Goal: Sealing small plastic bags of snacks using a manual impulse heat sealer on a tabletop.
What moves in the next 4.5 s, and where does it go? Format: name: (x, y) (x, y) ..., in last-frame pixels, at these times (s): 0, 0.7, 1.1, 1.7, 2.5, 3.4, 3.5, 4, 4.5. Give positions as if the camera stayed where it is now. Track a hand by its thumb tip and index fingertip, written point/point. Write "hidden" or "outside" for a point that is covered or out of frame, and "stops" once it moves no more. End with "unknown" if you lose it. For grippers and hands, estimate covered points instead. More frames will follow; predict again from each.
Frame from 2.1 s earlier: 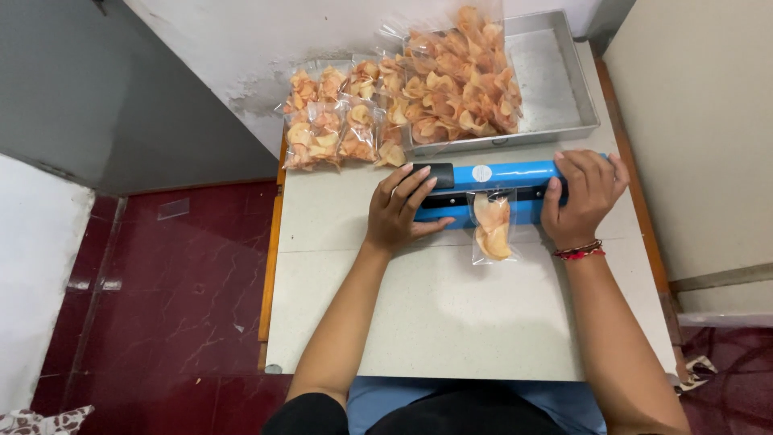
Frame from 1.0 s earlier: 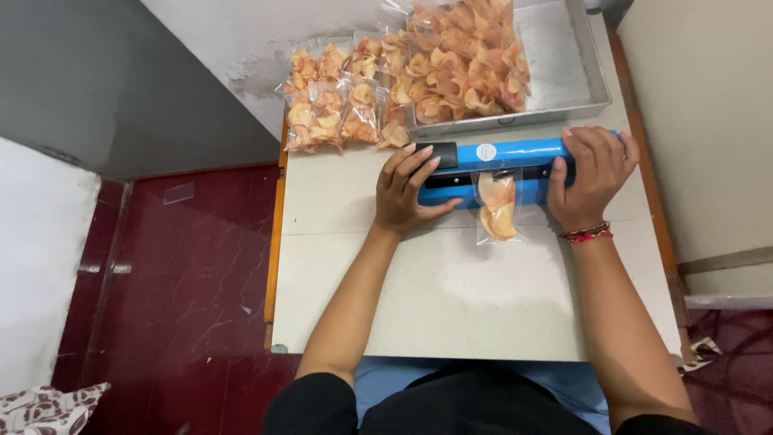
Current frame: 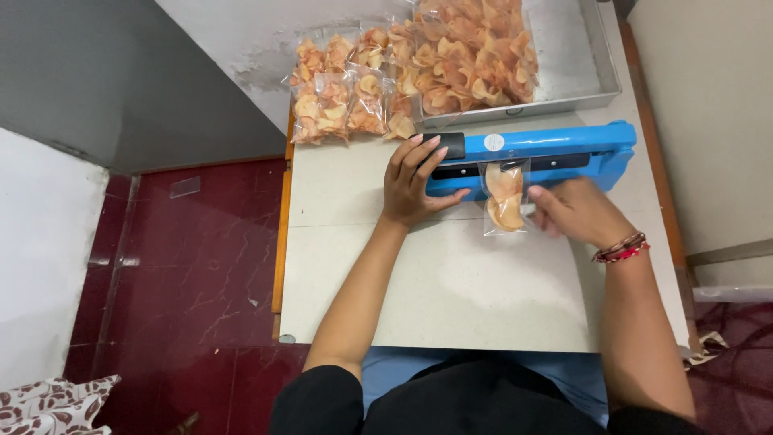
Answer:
small clear bag of pale chips: (505, 197) (505, 197) (505, 197) (504, 200) (505, 199) (497, 207) (495, 207) (499, 209) (489, 207)
left hand: (470, 186)/(443, 152) (469, 183)/(448, 147) (465, 182)/(455, 134) (424, 145)/(435, 125) (472, 141)/(471, 124) (400, 146)/(397, 151) (405, 165)/(401, 176) (494, 187)/(493, 174) (481, 173)/(480, 168)
right hand: (532, 184)/(542, 232) (501, 203)/(492, 210) (503, 202)/(495, 209) (500, 204)/(495, 214) (502, 204)/(494, 211) (495, 220)/(488, 220) (498, 222)/(492, 221) (496, 232)/(491, 221) (500, 226)/(481, 181)

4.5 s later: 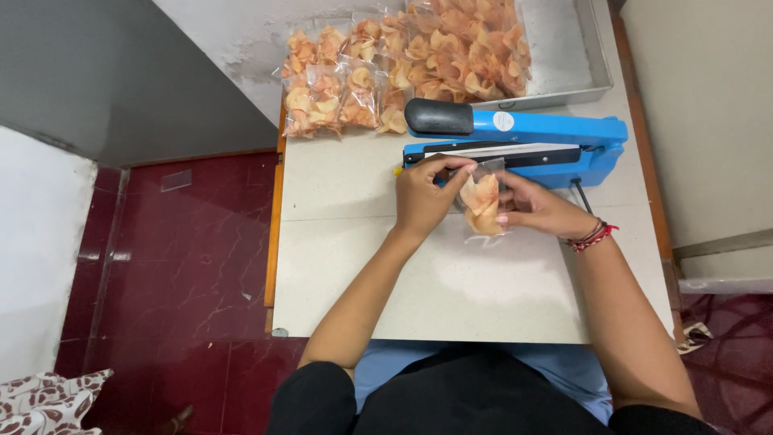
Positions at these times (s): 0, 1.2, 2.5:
left hand: (474, 167)/(473, 162) (466, 138)/(462, 108) (445, 151)/(445, 125)
right hand: (493, 221)/(474, 175) (508, 198)/(489, 173) (504, 198)/(504, 198)

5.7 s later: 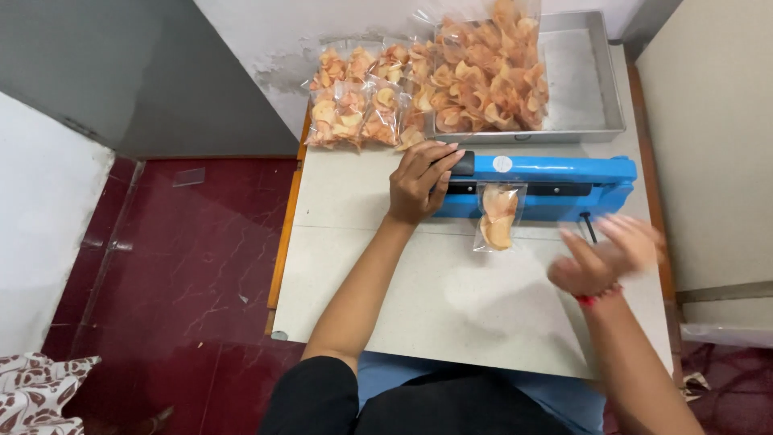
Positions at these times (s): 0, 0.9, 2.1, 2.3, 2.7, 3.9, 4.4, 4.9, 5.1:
left hand: (447, 172)/(461, 154) (449, 171)/(463, 153) (452, 195)/(445, 191) (475, 210)/(469, 222) (475, 209)/(476, 204) (487, 216)/(483, 198) stops
right hand: (570, 266)/(566, 243) (485, 244)/(497, 208) (488, 246)/(505, 206) (488, 245)/(505, 203) (489, 242)/(506, 202) (486, 245)/(502, 207) stops

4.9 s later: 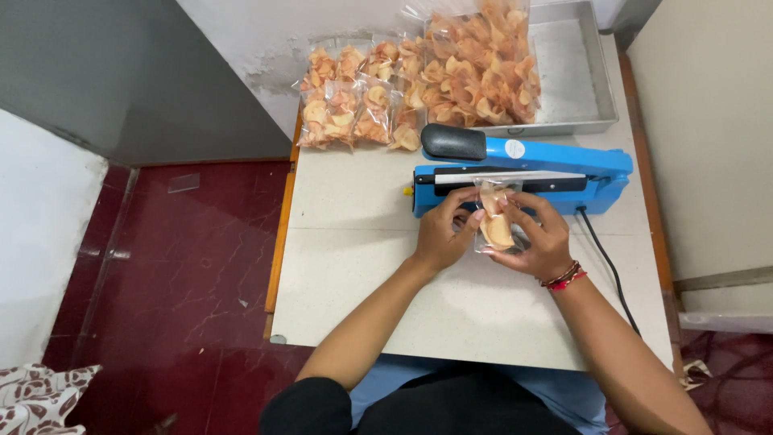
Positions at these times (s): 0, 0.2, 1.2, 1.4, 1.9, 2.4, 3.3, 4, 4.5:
small clear bag of pale chips: (496, 217) (496, 218) (495, 220) (492, 216) (503, 226) (496, 222) (503, 238) (496, 242) (442, 248)
left hand: (483, 211)/(477, 191) (484, 211)/(478, 191) (479, 208)/(475, 195) (487, 217)/(475, 195) (496, 236)/(491, 211) (487, 230)/(485, 207) (492, 242)/(497, 220) (492, 244)/(500, 223) (438, 253)/(444, 226)
right hand: (483, 241)/(499, 202) (482, 242)/(498, 201) (480, 247)/(495, 209) (485, 267)/(505, 211) (520, 204)/(523, 208) (520, 206)/(527, 220) (518, 207)/(534, 240) (520, 207)/(535, 243) (529, 214)/(528, 244)

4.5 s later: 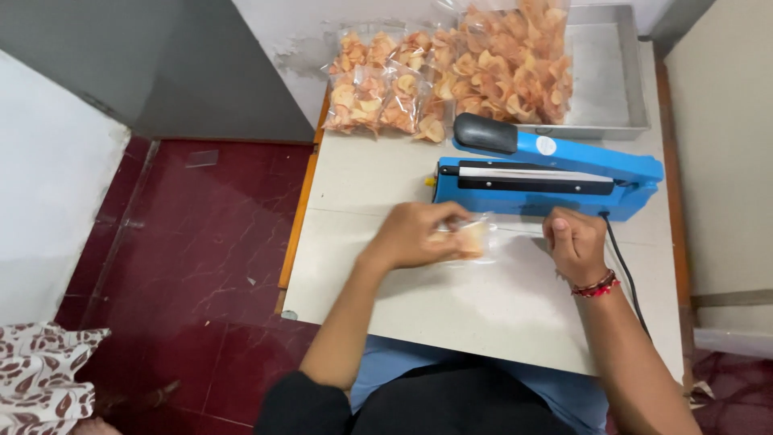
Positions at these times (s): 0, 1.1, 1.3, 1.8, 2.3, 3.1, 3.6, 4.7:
small clear bag of pale chips: (466, 239) (415, 95) (419, 93) (425, 114) (428, 118) (423, 112) stops
small clear bag of orange chips: hidden hidden hidden hidden hidden (561, 81) (616, 35) (510, 226)
left hand: (462, 244)/(469, 218) (419, 99)/(405, 98) (427, 97)/(410, 97) (434, 132)/(412, 97) (439, 143)/(423, 101) (437, 139)/(422, 98) (408, 142)/(385, 122) (530, 236)/(509, 206)
right hand: (557, 213)/(551, 244) (541, 216)/(546, 241) (539, 214)/(547, 240) (529, 215)/(539, 239) (553, 233)/(570, 238) (578, 52)/(576, 56) (670, 6)/(673, 10) (529, 218)/(530, 214)

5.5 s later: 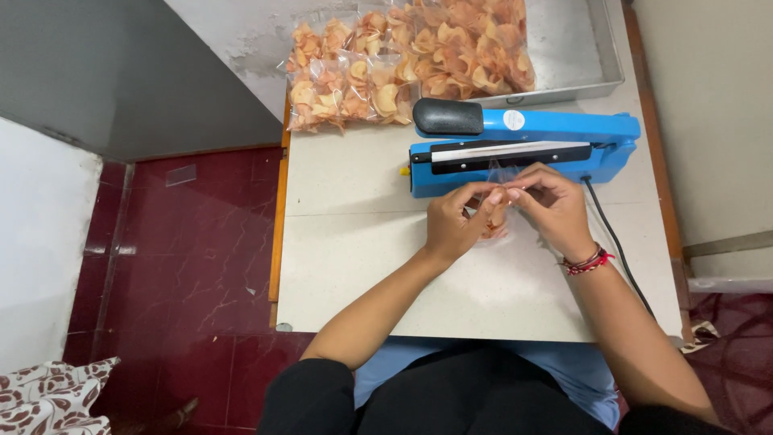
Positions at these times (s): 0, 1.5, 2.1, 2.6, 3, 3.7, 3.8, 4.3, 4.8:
small clear bag of orange chips: (495, 210) (506, 211) (507, 210) (502, 204) (499, 207) (503, 207) (504, 205) (507, 199) (506, 196)
left hand: (501, 193)/(500, 185) (513, 212)/(506, 191) (512, 210)/(508, 192) (503, 200)/(501, 177) (482, 181)/(496, 178) (482, 173)/(496, 179) (482, 173)/(494, 181) (487, 172)/(496, 199) (481, 174)/(488, 203)
right hand: (506, 189)/(507, 182) (504, 218)/(503, 188) (503, 212)/(504, 188) (513, 195)/(514, 183) (520, 182)/(521, 181) (522, 176)/(523, 176) (524, 174)/(524, 174) (526, 166)/(526, 165) (525, 166)/(529, 165)

